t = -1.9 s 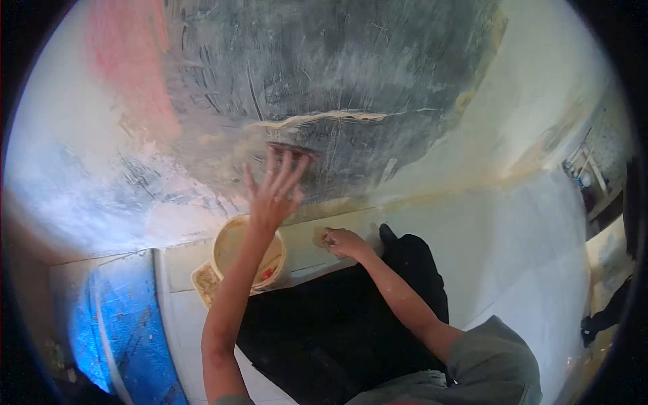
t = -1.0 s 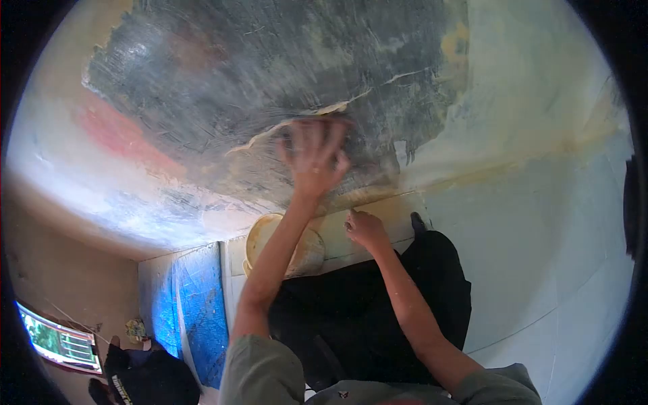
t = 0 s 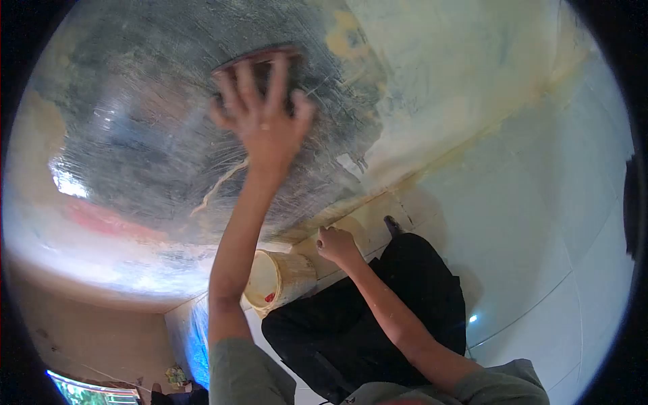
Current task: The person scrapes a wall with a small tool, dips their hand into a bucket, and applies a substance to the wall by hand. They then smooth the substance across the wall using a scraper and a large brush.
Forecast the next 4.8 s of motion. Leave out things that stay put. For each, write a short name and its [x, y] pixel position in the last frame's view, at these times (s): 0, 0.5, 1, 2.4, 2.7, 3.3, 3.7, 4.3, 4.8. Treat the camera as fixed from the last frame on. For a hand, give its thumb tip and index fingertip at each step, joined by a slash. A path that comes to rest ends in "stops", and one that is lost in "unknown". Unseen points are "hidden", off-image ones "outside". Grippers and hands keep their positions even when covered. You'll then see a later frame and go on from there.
small flat dark scraper: [259, 65] [332, 28] [353, 70] [264, 24] outside [286, 21] [349, 70] [348, 60] [346, 52]
left hand: [307, 107]/[299, 75] [346, 83]/[360, 54] [342, 95]/[360, 70] [329, 60]/[324, 32] [324, 32]/[321, 2] [334, 69]/[333, 35] [342, 83]/[345, 54] [344, 81]/[351, 48] [335, 86]/[342, 58]

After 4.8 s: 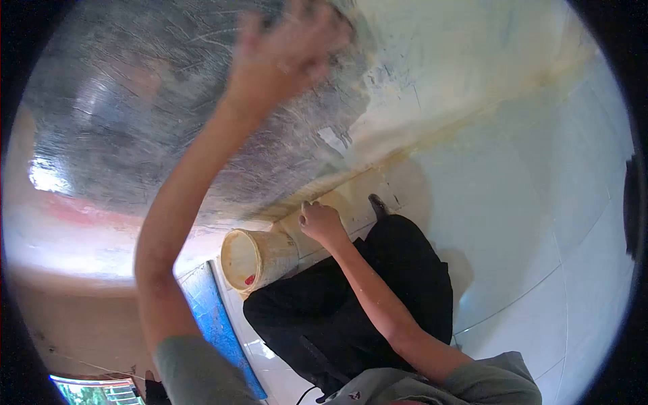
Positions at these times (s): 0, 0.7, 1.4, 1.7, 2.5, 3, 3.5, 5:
small flat dark scraper: [332, 15] outside [339, 21] outside [293, 190] [294, 217] [306, 213] hidden
wide brush with red-tipped handle: [250, 278] [250, 278] [250, 278] [250, 278] [250, 278] [250, 278] [247, 278] [243, 258]
left hand: [317, 53]/[327, 22] [317, 34]/[320, 0] [331, 69]/[346, 37] [304, 35]/outside [309, 206]/[301, 191] [300, 225]/[295, 221] [314, 222]/[305, 220] [298, 222]/[298, 218]
right hand: [302, 216]/[309, 210] [303, 216]/[310, 208] [305, 216]/[312, 209] [302, 215]/[309, 208] [302, 217]/[300, 201] [289, 217]/[290, 206] [248, 287]/[245, 275] [241, 249]/[246, 246]

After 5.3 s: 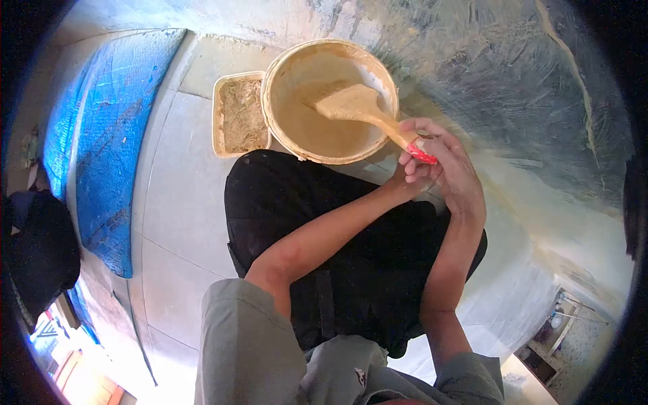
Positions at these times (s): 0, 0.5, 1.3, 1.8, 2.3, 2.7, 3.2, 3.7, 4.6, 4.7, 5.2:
small flat dark scraper: hidden [439, 146] [439, 144] [428, 153] [421, 147] [423, 153] [422, 153] [424, 155] [424, 157] [425, 158] [426, 175]
wide brush with red-tipped handle: [362, 108] [363, 108] [357, 113] [358, 123] hidden hidden [582, 235] hidden hidden hidden [514, 132]
left hand: [438, 161]/[439, 157] [411, 154]/[417, 150] [409, 163]/[411, 149] [430, 165]/[424, 154] [425, 158]/[419, 145] [425, 162]/[420, 152] [425, 163]/[418, 151] [426, 165]/[419, 154] [427, 170]/[419, 153] [428, 171]/[420, 154] [431, 187]/[423, 172]
right hand: [418, 139]/[402, 126] [399, 151]/[390, 123] [409, 155]/[386, 133] [375, 153]/[379, 140] [614, 287]/[609, 272] [606, 255]/[606, 251] [576, 264]/[568, 269] unknown

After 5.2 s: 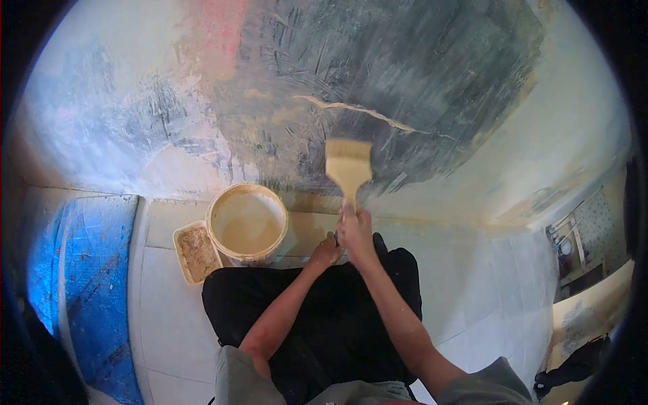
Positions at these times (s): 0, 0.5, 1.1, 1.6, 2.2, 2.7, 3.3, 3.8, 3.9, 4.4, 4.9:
small flat dark scraper: [336, 240] [341, 238] [334, 227] stops
wide brush with red-tipped handle: [348, 172] [340, 46] [293, 144] [258, 122] [259, 106] [221, 115] [253, 68] [239, 159] [217, 96] [264, 80] [250, 156]
left hand: [343, 246]/[334, 240] [345, 245]/[334, 243] [341, 235]/[332, 230] [341, 233]/[334, 228] [341, 234]/[332, 230] [341, 233]/[333, 227] [341, 235]/[333, 230] [341, 235]/[333, 226] [342, 232]/[332, 227] [341, 235]/[330, 229] [334, 235]/[335, 225]
right hand: [349, 195]/[344, 210] [362, 66]/[344, 83] [287, 179]/[281, 194] [277, 130]/[270, 139] [249, 146]/[248, 162] [239, 122]/[234, 124] [240, 103]/[240, 114] [254, 166]/[249, 169] [255, 97]/[243, 99] [260, 119]/[257, 130] [259, 168]/[254, 168]

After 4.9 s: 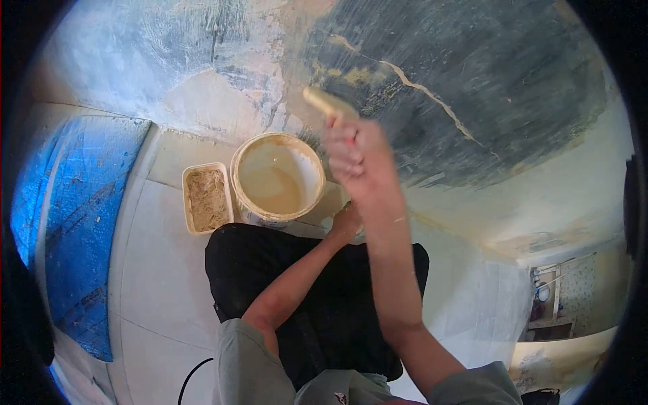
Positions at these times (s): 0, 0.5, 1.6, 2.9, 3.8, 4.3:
small flat dark scraper: [361, 203] [360, 203] [359, 201] [368, 213] [369, 221] [381, 231]
wide brush with red-tipped handle: [330, 105] hidden [456, 46] [435, 102] [503, 110] [410, 146]
left hand: [359, 214]/[360, 204] [363, 215]/[355, 209] [365, 211]/[355, 204] [371, 223]/[361, 216] [371, 232]/[360, 220] [378, 240]/[373, 231]
right hand: [337, 122]/[329, 121] [376, 9]/[358, 24] [439, 76]/[425, 78] [424, 138]/[410, 147] [506, 135]/[490, 136] [402, 177]/[391, 186]

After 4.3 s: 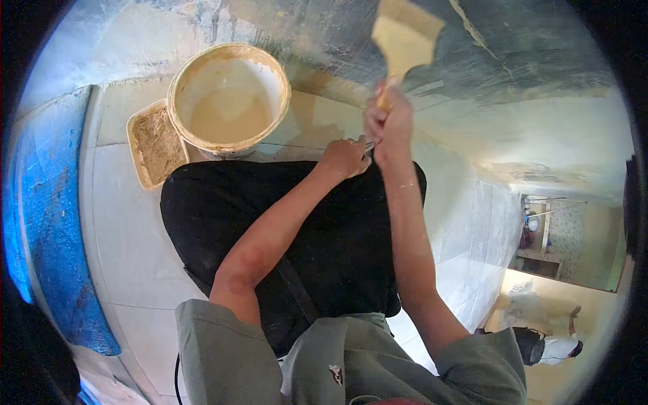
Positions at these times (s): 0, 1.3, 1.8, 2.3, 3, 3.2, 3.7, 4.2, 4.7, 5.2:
small flat dark scraper: [368, 147] hidden [336, 144] [312, 117] [314, 136] [310, 135] [308, 130] [312, 135] [315, 136] [307, 134]
wide brush with red-tipped handle: [403, 43] [369, 83] [364, 120] [508, 106] [406, 149] [427, 132] [434, 136] [440, 141] [568, 140] [539, 127]
left hand: [365, 158]/[357, 146] [355, 157]/[349, 144] [333, 154]/[325, 139] [318, 123]/[312, 116] [324, 143]/[311, 132] [320, 141]/[307, 128] [317, 140]/[304, 127] [321, 141]/[309, 130] [323, 143]/[310, 135] [314, 138]/[302, 133]
right hand: [393, 81]/[378, 92] [366, 116]/[358, 125] [367, 131]/[363, 137] [492, 133]/[482, 141] [402, 151]/[401, 158] [428, 137]/[424, 143] [553, 142]/[545, 136] [432, 155]/[427, 162] [558, 157]/[551, 161] [528, 144]/[517, 146]

